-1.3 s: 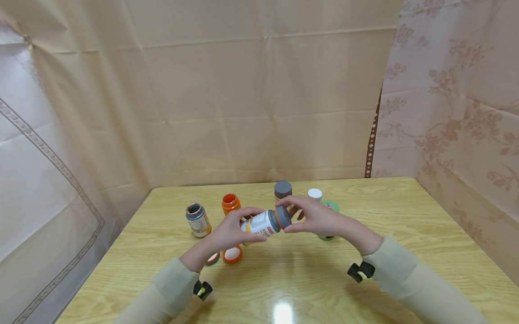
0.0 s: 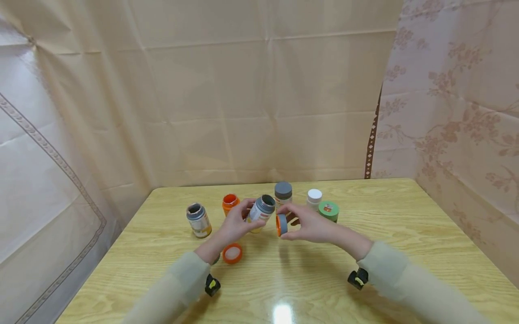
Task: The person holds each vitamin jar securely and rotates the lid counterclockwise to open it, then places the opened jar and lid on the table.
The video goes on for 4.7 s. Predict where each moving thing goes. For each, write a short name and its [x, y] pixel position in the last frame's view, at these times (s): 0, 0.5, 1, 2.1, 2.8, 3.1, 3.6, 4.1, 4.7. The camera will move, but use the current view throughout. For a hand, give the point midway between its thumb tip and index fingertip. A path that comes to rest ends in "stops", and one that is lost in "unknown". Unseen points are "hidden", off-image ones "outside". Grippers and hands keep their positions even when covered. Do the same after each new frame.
gray lid with orange rim: [281, 225] [272, 236] [268, 243] [264, 251] stops
left hand: [264, 211] [264, 209] [263, 209] [261, 209] [257, 204] [256, 203] [253, 204] [253, 211] [257, 228]
right hand: [279, 226] [270, 237] [267, 244] [266, 250] [269, 243] [277, 240] [302, 233] [321, 231] [340, 214]

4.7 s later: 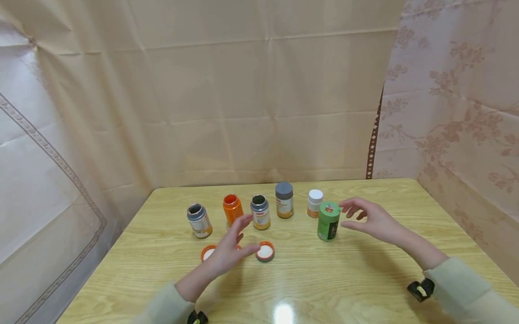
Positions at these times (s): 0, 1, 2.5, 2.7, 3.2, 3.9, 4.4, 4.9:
green jar with black label: [328, 227] [327, 226] [340, 216] [337, 217] [331, 220] stops
green lid: [329, 210] [330, 210] [321, 203] [316, 206] [310, 213] stops
left hand: [257, 229] [244, 241] [289, 209] [293, 205] [305, 207] [310, 212] stops
right hand: [341, 215] [329, 219] [332, 213] [330, 215] [324, 221] stops

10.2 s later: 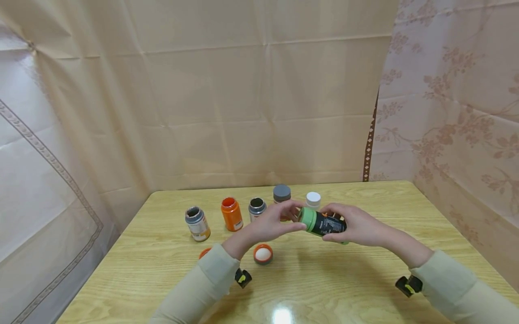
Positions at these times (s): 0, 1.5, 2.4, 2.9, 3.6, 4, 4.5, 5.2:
green jar with black label: [328, 225] [331, 224] [334, 224] [340, 222] [359, 216] [369, 210] stops
green lid: [307, 219] [309, 217] [310, 217] [308, 214] [319, 215] [330, 216] [345, 226] [354, 241]
left hand: [308, 217] [307, 215] [310, 217] [309, 215] [321, 216] [333, 217] [347, 228] [356, 242]
right hand: [321, 228] [323, 226] [325, 227] [336, 223] [355, 215] [364, 209] [369, 206] [370, 212]

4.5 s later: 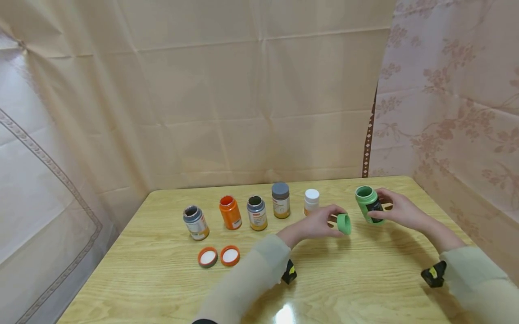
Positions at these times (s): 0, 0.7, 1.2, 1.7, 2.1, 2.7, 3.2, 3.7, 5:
green lid: [344, 223] [353, 239] [355, 245] stops
left hand: [346, 225] [355, 240] [356, 246] [355, 248] [349, 242] [321, 225] [300, 219] [287, 220] [256, 231]
right hand: [368, 203] [369, 209] [369, 211] [370, 212] [373, 208] [375, 191] [361, 184] [341, 188] [316, 202]

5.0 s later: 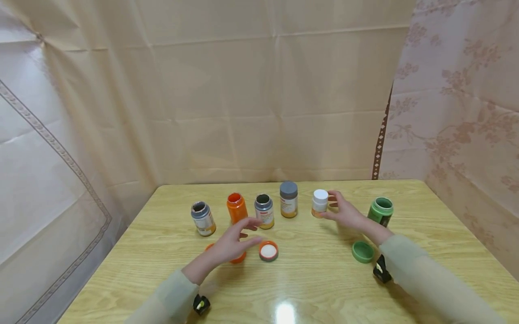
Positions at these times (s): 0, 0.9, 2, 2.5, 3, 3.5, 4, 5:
small white bottle with orange label: [319, 203] [319, 204] [318, 205] [318, 213] [318, 218] stops
left hand: [263, 229] [248, 233] [281, 209] [299, 207] [307, 214] stops
right hand: [324, 202] [320, 205] [318, 206] [317, 216] [316, 220] stops

